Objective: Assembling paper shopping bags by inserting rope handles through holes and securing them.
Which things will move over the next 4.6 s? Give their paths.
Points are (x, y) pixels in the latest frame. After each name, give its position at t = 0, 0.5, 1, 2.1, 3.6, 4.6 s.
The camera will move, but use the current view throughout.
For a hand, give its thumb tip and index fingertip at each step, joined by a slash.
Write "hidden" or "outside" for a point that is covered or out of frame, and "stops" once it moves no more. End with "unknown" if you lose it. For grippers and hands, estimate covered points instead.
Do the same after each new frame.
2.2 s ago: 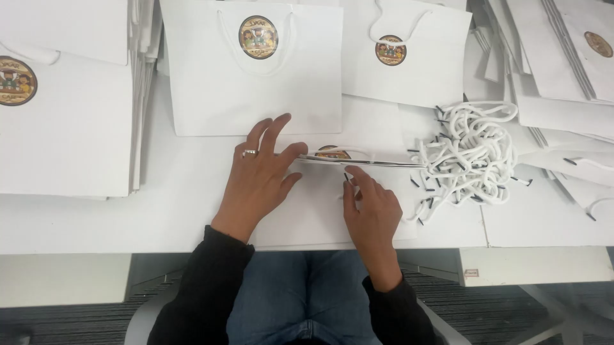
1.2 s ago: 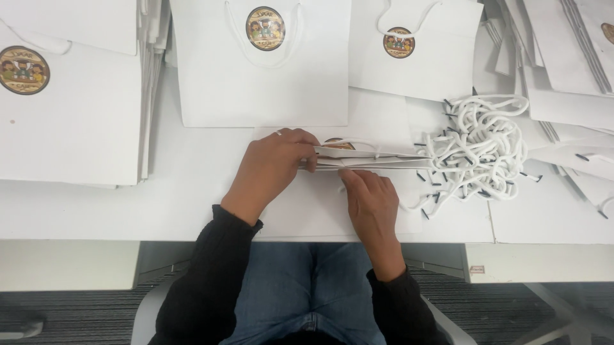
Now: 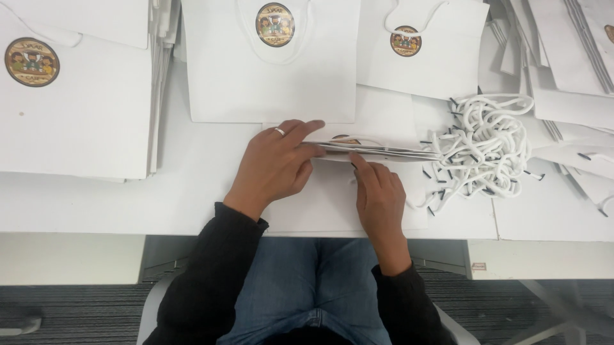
white paper bag with round logo: (345, 155) (343, 146) (340, 147) (348, 148) (357, 148) (353, 152)
white rope handle: (411, 204) (390, 197) (376, 191) (382, 191) (412, 168) (378, 159)
left hand: (308, 159)/(315, 158) (312, 143)/(306, 146) (308, 138)/(304, 145) (312, 152)/(309, 155) (334, 145)/(340, 144) (371, 165)/(361, 160)
right hand: (358, 171)/(353, 153) (324, 161)/(327, 153) (310, 159)/(312, 160) (313, 156)/(326, 145) (507, 206)/(510, 196) (390, 162)/(393, 159)

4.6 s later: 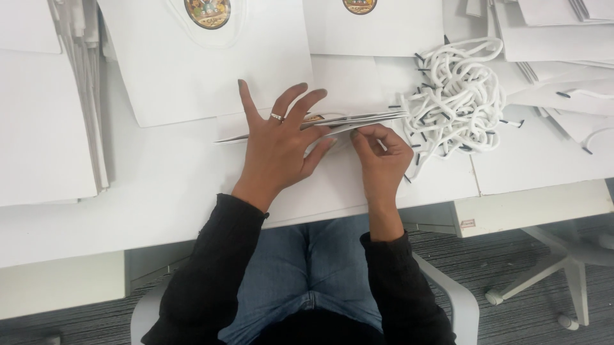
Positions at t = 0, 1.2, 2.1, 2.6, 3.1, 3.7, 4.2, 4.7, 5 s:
white paper bag with round logo: (315, 128) (316, 130) (316, 132) (312, 132) (300, 154) (299, 164) (390, 168) (362, 156) (309, 118)
white rope handle: (343, 132) (329, 180) (329, 182) (325, 179) (321, 191) (331, 205) (410, 209) (309, 112) (260, 66)
left hand: (333, 141)/(322, 137) (345, 126)/(339, 129) (340, 130)/(335, 136) (311, 134)/(310, 141) (234, 159)/(244, 152) (226, 193)/(222, 148) (226, 183)/(211, 138) (185, 147)/(125, 64) (176, 69)/(178, 45)
right hand: (357, 134)/(360, 131) (354, 135)/(363, 127) (352, 138)/(358, 129) (341, 135)/(355, 128) (346, 144)/(338, 136) (348, 148)/(347, 137) (420, 154)/(410, 149) (363, 163)/(346, 148) (304, 115)/(299, 115)

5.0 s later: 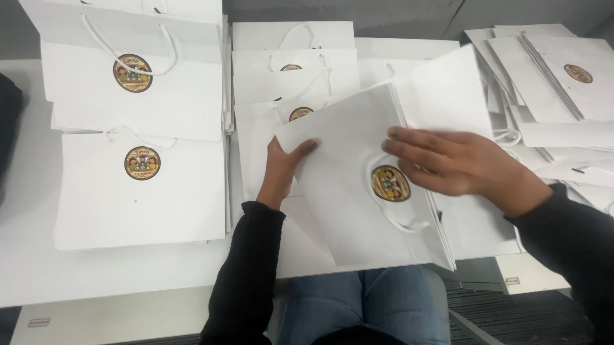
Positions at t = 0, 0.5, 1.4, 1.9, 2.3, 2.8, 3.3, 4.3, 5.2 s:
white paper bag with round logo: (403, 168) (313, 161) (317, 127) (307, 88) (304, 85) (303, 80) (300, 84) (292, 90) (276, 98)
white rope handle: (355, 132) (312, 102) (310, 65) (302, 32) (297, 29) (291, 22) (285, 27) hidden hidden
stack of white bags with handles: (288, 96) (288, 96) (288, 96) (318, 126) (318, 126) (319, 126) (304, 131) (315, 146) (306, 136)
large stack of white paper bags: (142, 190) (142, 190) (142, 190) (142, 190) (142, 190) (142, 190) (142, 190) (144, 202) (133, 203)
tall stack of white paper bags: (134, 77) (134, 77) (134, 77) (134, 77) (134, 77) (134, 77) (134, 77) (134, 77) (130, 110)
left hand: (315, 141)/(303, 127) (265, 184)/(239, 182) (287, 193)/(242, 189) (295, 133)/(273, 127) (281, 132)/(276, 130) (288, 120)/(271, 140) (286, 132)/(264, 144) (242, 225)/(159, 237) (224, 229)/(162, 227)
right hand: (407, 165)/(406, 164) (357, 183)/(397, 156) (367, 137)/(380, 110) (350, 94)/(358, 79) (344, 85)/(352, 89) (338, 78)/(351, 78) (339, 87)/(346, 84) (330, 101)/(341, 77) (313, 107)/(331, 81)

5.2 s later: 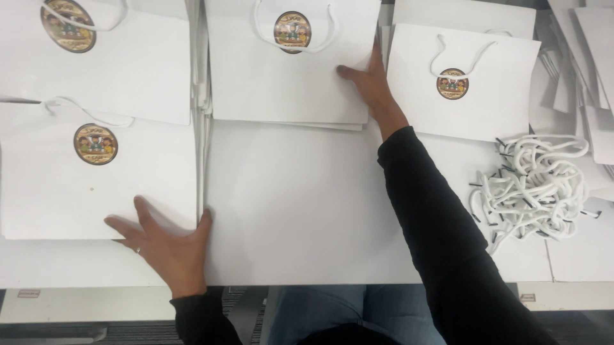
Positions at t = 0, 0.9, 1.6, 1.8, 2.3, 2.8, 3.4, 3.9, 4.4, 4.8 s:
white paper bag with round logo: (292, 53) (249, 60) (251, 63) (244, 82) (256, 73) (255, 67) (255, 73) stops
white rope handle: hidden hidden hidden (234, 10) outside stops
stack of white bags with handles: (312, 126) (296, 130) hidden hidden hidden hidden hidden hidden hidden hidden
large stack of white paper bags: (98, 172) (119, 181) (134, 167) (147, 167) stops
tall stack of white paper bags: (86, 53) (128, 69) (145, 63) (157, 56) stops
small stack of white bags with handles: (459, 79) (459, 79) (459, 79) (459, 79) (459, 79) (480, 75) (467, 80) (442, 76) (432, 67) (495, 44)
left hand: (210, 212)/(137, 202) (178, 224)/(109, 211) (191, 200)/(119, 197) (232, 184)/(163, 173) (284, 144)/(239, 120) (282, 132)/(236, 113) (282, 135)/(238, 118) (281, 135)/(238, 120) (278, 135)/(233, 121) (276, 134)/(231, 120)
right hand: (338, 70)/(367, 36) (309, 81)/(344, 39) (316, 103)/(350, 63) (326, 128)/(352, 88) (319, 135)/(352, 90) (496, 68)/(561, 42) (494, 73)/(560, 46) (470, 66)/(530, 31) (481, 44)/(516, 38) (560, 13)/outside

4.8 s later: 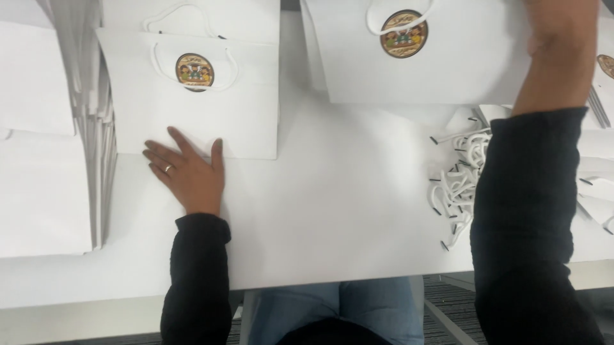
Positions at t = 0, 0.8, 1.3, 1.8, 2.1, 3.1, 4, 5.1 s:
white paper bag with round logo: (194, 84) (195, 88) (200, 62) stops
small stack of white bags with handles: (413, 46) (410, 51) (244, 144) (182, 165) (182, 166) (189, 182) stops
white paper bag without handles: (602, 72) (602, 72) (602, 72) (602, 72) (602, 72) (602, 72) (603, 88) (597, 81)
left hand: (216, 142)/(167, 131) (203, 139)/(151, 128) (95, 222)/(106, 200) (207, 218)/(124, 206) (207, 215)/(126, 201) (278, 232)/(230, 193) (363, 230)/(348, 206) (364, 228)/(347, 202)
right hand: (467, 16)/outside (480, 45)/(511, 50) (299, 132)/(319, 110) (236, 154)/(293, 117) (239, 157)/(298, 117) (373, 152)/(410, 117) (521, 116)/(593, 89) (580, 136)/(595, 135)

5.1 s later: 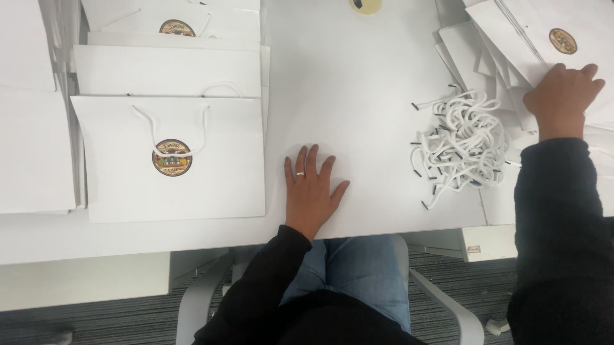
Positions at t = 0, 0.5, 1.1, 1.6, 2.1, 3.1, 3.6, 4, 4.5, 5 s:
white paper bag without handles: (552, 38) (564, 16) (478, 147) (414, 163) (398, 169) (382, 171) (382, 165) (376, 164) (363, 166) (361, 170)
white rope handle: hidden hidden hidden hidden hidden hidden (470, 114) (508, 96) (428, 125) (355, 145)
left hand: (345, 182)/(329, 159) (345, 182)/(329, 160) (269, 155)/(301, 138) (292, 182)/(282, 163) (305, 225)/(272, 209) (339, 171)/(314, 143) (331, 163)/(324, 153) (324, 161)/(324, 146) (322, 160)/(315, 139) (329, 164)/(317, 141)
right hand: (539, 94)/(552, 92) (607, 76)/(598, 66) (594, 53)/(588, 37) (501, 119)/(469, 89) (444, 170)/(460, 141) (469, 149)/(473, 133) (448, 134)/(450, 136) (543, 94)/(537, 98) (447, 117)/(439, 115) (357, 148)/(356, 131)

